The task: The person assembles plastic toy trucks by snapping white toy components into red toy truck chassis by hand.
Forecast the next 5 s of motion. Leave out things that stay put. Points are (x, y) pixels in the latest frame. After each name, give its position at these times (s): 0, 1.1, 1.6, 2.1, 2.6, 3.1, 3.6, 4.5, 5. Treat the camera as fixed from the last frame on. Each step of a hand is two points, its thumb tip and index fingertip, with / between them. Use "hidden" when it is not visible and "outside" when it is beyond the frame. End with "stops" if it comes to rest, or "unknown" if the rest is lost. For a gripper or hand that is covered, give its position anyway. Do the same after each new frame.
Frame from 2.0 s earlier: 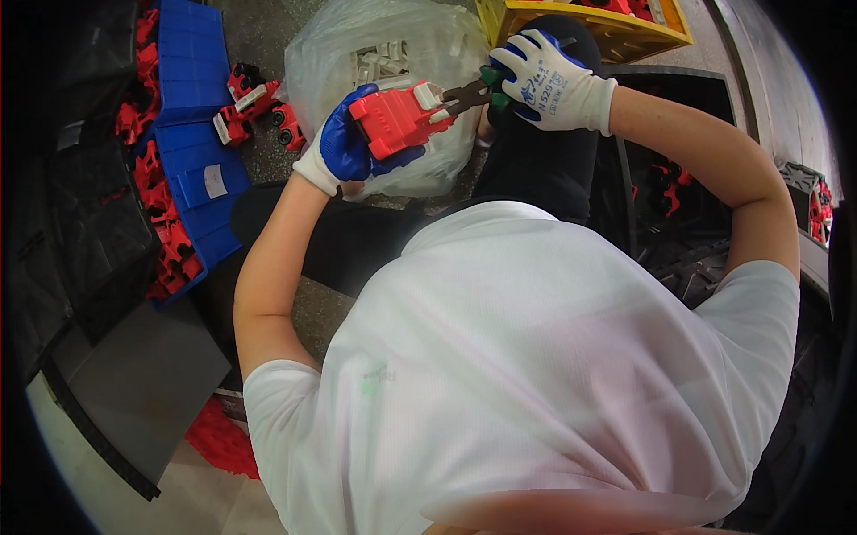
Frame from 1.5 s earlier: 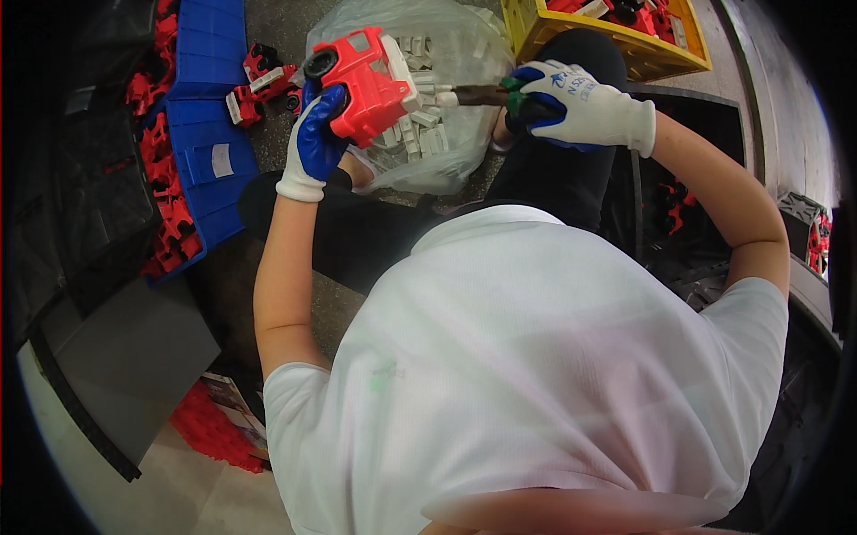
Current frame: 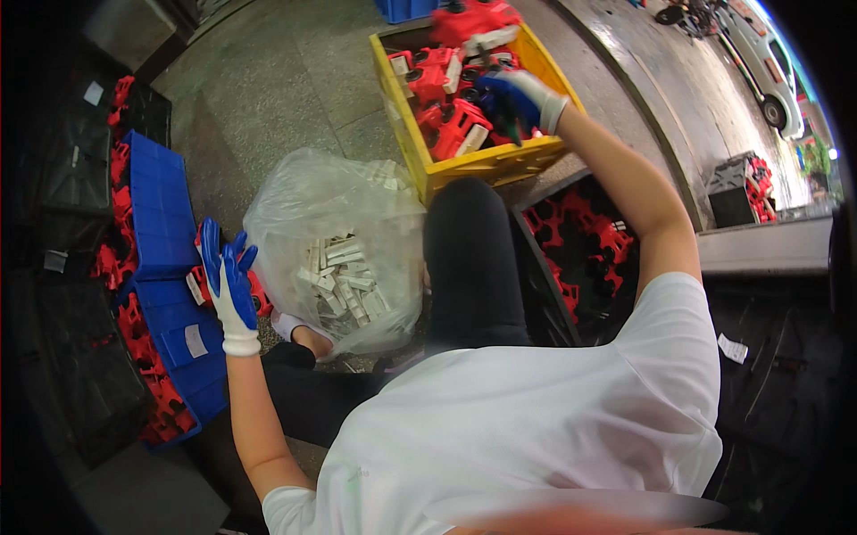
green-handled pliers: (498, 91) (342, 191) (320, 213) (329, 221) (358, 188) (396, 213) (402, 230) (414, 231) (403, 244)
red toy fire truck: hidden (238, 261) (255, 240) (343, 287) (290, 299) (324, 269) (327, 274) (339, 270) (346, 246)
left hand: (223, 251)/(214, 226) (234, 280)/(221, 266) (259, 275)/(231, 254) (296, 286)/(307, 255) (238, 280)/(272, 241) (290, 251)/(299, 219) (303, 256)/(291, 219) (296, 253)/(295, 212) (297, 253)/(325, 238)
right hand: (482, 87)/(477, 92) (352, 207)/(350, 218) (315, 205)/(307, 214) (340, 233)/(324, 244) (374, 239)/(357, 219) (418, 257)/(403, 228) (430, 264)/(427, 224) (440, 265)/(435, 238) (435, 228)/(417, 221)

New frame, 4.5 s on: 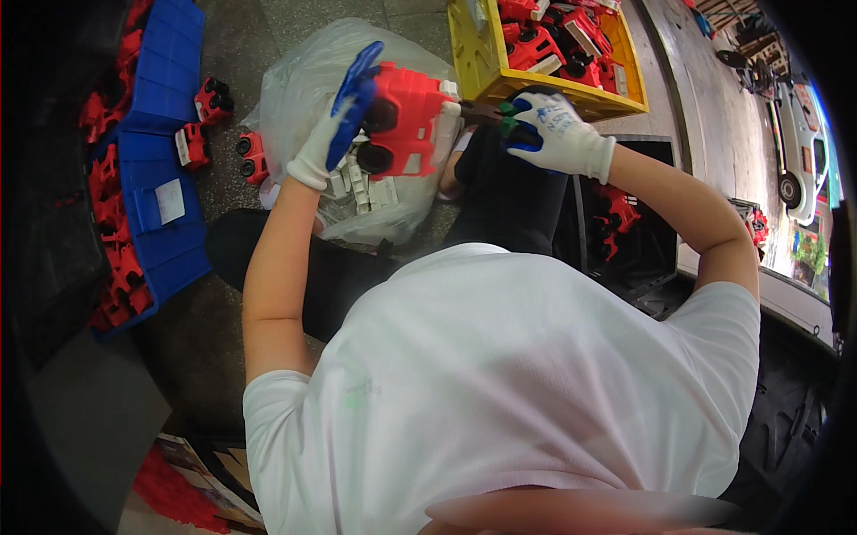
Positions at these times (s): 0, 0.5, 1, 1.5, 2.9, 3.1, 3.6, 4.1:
green-handled pliers: (493, 111) (482, 118) (490, 113) (496, 129) (499, 123) (563, 27) (559, 70) (494, 56)
red toy fire truck: (404, 122) (410, 105) (400, 62) (423, 62) (432, 54) hidden hidden hidden
left hand: (369, 85)/(373, 49) (352, 95)/(389, 89) (361, 86)/(366, 50) (392, 101)/(381, 44) (391, 73)/(378, 32) (297, 61)/(293, 39) (175, 140)/(177, 138) (263, 160)/(240, 163)
right hand: (512, 150)/(509, 126) (521, 113)/(506, 100) (513, 150)/(511, 113) (514, 167)/(511, 140) (518, 156)/(517, 132) (563, 49)/(572, 39) (549, 66)/(550, 73) (507, 77)/(493, 85)

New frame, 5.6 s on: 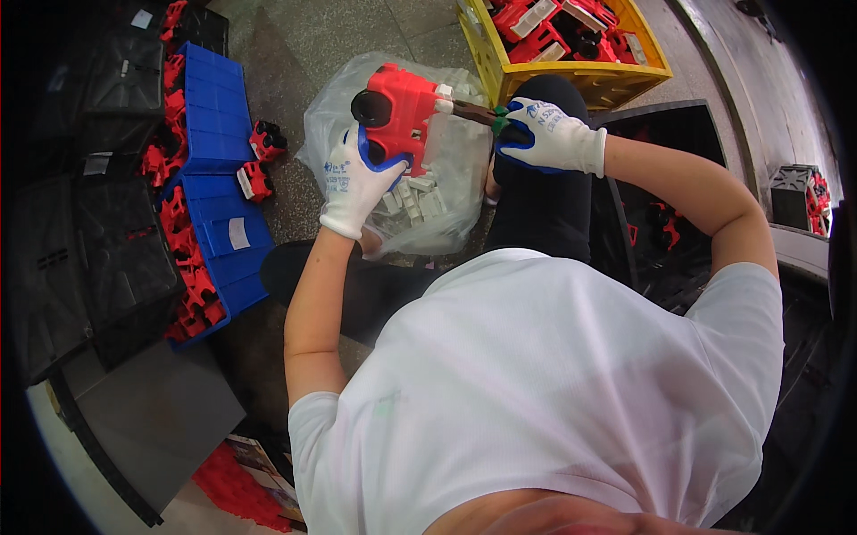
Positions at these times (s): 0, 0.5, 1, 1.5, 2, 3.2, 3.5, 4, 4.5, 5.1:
green-handled pliers: (485, 115) (462, 162) (482, 143) (497, 142) (484, 147) (532, 45) (432, 79) (414, 67) (486, 117) (483, 96)
red toy fire truck: (400, 116) (400, 182) (361, 120) (399, 102) (406, 94) hidden hidden hidden hidden hidden
red toy fire truck: (253, 181) (253, 181) (253, 181) (253, 181) (253, 181) (253, 181) (254, 179) (295, 146) (495, 171) (444, 141)
left hand: (405, 163)/(378, 122) (359, 153)/(404, 156) (356, 142)/(316, 99) (397, 133)/(345, 70) (394, 129)/(348, 76) (275, 177)/(253, 194) (273, 190)/(251, 201) (295, 182)/(296, 149) (466, 152)/(489, 122) (413, 134)/(420, 116)
right hand: (505, 150)/(503, 135) (503, 153)/(489, 139) (509, 173)/(504, 144) (530, 166)/(514, 136) (511, 176)/(512, 162) (547, 57)/(541, 57) (436, 87)/(447, 98) (420, 99)/(418, 87) (521, 155)/(511, 120) (494, 132)/(494, 114)

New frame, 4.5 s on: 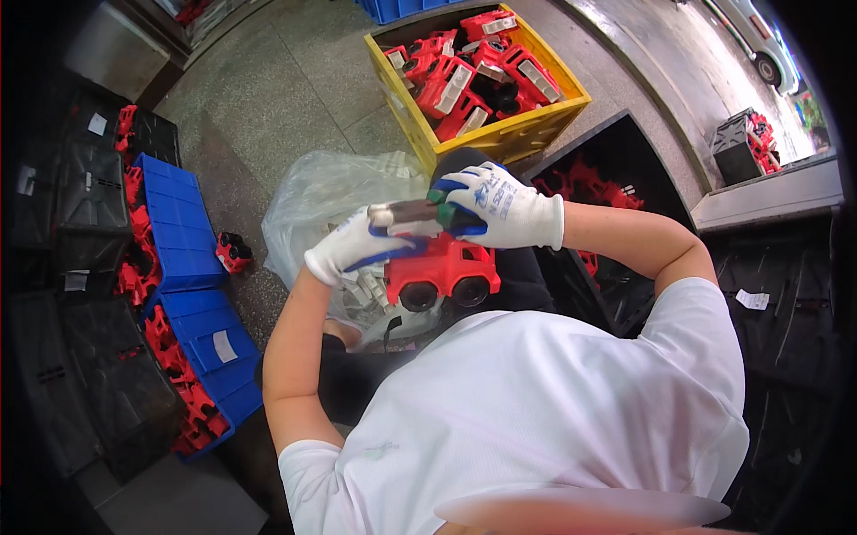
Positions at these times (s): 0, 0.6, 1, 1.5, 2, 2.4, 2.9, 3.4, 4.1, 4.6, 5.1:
green-handled pliers: (423, 210) (417, 190) (430, 215) (435, 221) (424, 228) (427, 225) (429, 220) (437, 215) (469, 46) (516, 37) (378, 169)
red toy fire truck: (439, 269) (390, 246) (342, 285) (361, 280) (360, 276) (326, 261) (315, 228) (344, 205) (426, 15) hidden hidden
left hand: (413, 249)/(427, 214) (364, 239)/(367, 217) (332, 265)/(313, 230) (352, 260)/(337, 220) (285, 259)/(318, 234) (302, 265)/(303, 235) (333, 245)/(285, 213) (362, 237)/(319, 202) (282, 250)/(239, 230) (241, 281)/(237, 292) (231, 260)/(226, 287)
right hand: (462, 237)/(447, 206) (434, 223)/(431, 204) (462, 243)/(452, 212) (464, 246)/(450, 213) (458, 237)/(445, 214) (463, 233)/(443, 210) (462, 242)/(449, 211) (466, 242)/(456, 216) (479, 62)/(488, 63) (523, 37)/(515, 50) (379, 180)/(387, 191)

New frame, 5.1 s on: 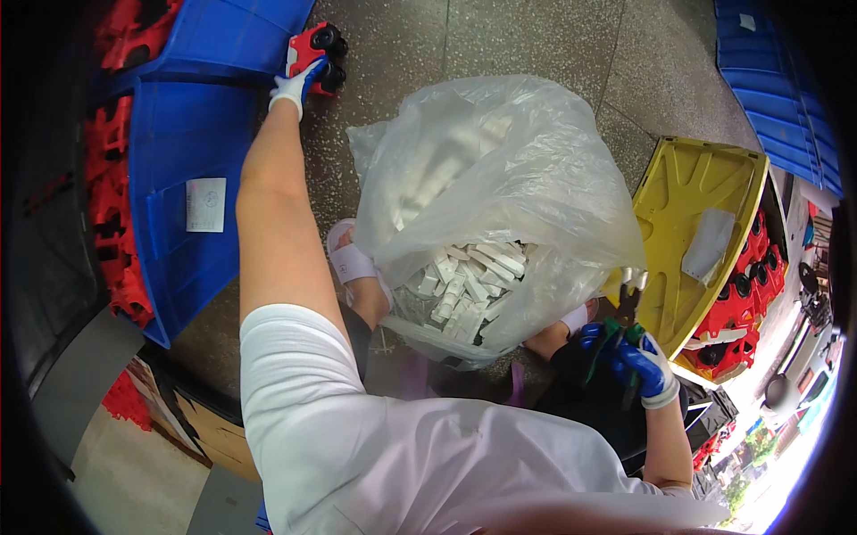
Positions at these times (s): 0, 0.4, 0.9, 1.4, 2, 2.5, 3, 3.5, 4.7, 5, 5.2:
green-handled pliers: (627, 313) (586, 321) (593, 324) (605, 324) (670, 366) (652, 440) (631, 477) (628, 455) (627, 434) (630, 425) (633, 424)
red toy fire truck: (316, 58) (276, 106) (302, 119) (318, 114) (617, 428) (554, 500) (569, 443) (585, 464) (595, 460) (599, 461) (603, 465)
left hand: (274, 68)/(238, 90) (254, 123)/(256, 126) (305, 119)/(287, 120) (316, 107)/(304, 104) (572, 437)/(589, 390) (526, 470)/(563, 432) (559, 435)/(585, 390) (578, 459)/(613, 410) (604, 456)/(635, 424) (603, 454)/(637, 435) (604, 457)/(639, 446)
right hand: (622, 350)/(599, 329) (583, 367)/(562, 342) (594, 366)/(582, 359) (600, 372)/(589, 366) (654, 380)/(641, 354) (623, 463)/(618, 445) (607, 499)/(620, 473) (612, 481)/(629, 451) (610, 461)/(639, 433) (612, 452)/(638, 427) (614, 447)/(638, 425)

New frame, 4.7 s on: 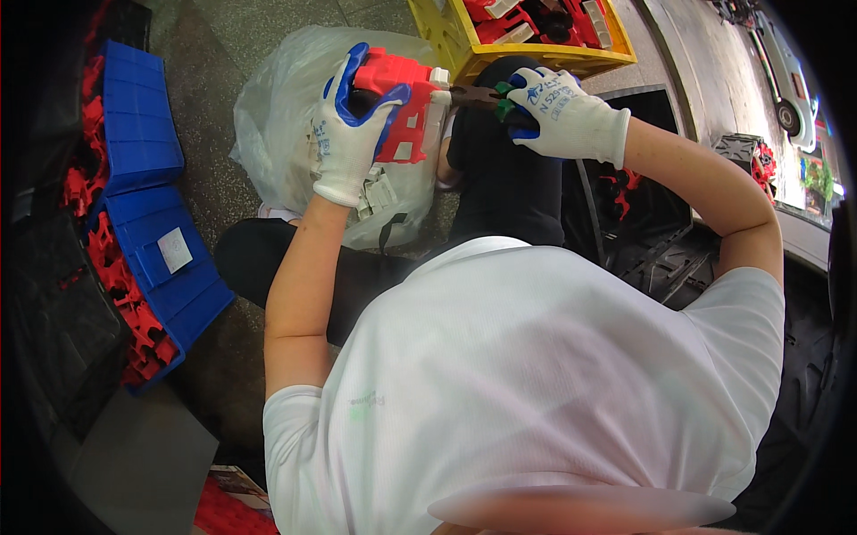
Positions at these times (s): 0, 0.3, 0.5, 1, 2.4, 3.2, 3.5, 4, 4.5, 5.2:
green-handled pliers: (487, 98) (485, 92) (487, 89) (473, 90) (501, 86) (477, 118) (486, 122) (462, 133) (486, 123) (480, 123)
red toy fire truck: (399, 103) (396, 98) (396, 94) (383, 100) (388, 78) (383, 51) (398, 41) (376, 51) (404, 45) (403, 44)
left hand: (406, 95)/(370, 53) (401, 95)/(365, 51) (399, 93)/(361, 48) (394, 97)/(351, 52) (348, 92)/(352, 72) (365, 91)/(344, 57) (379, 91)/(345, 48) (350, 98)/(325, 57) (374, 86)/(352, 44) (369, 86)/(352, 44)
right hand: (515, 134)/(513, 94) (513, 130)/(508, 92) (510, 125)/(504, 90) (499, 130)/(492, 93) (552, 124)/(530, 93) (510, 161)/(496, 126) (514, 172)/(505, 135) (491, 181)/(481, 151) (511, 171)/(491, 124) (502, 173)/(482, 136)

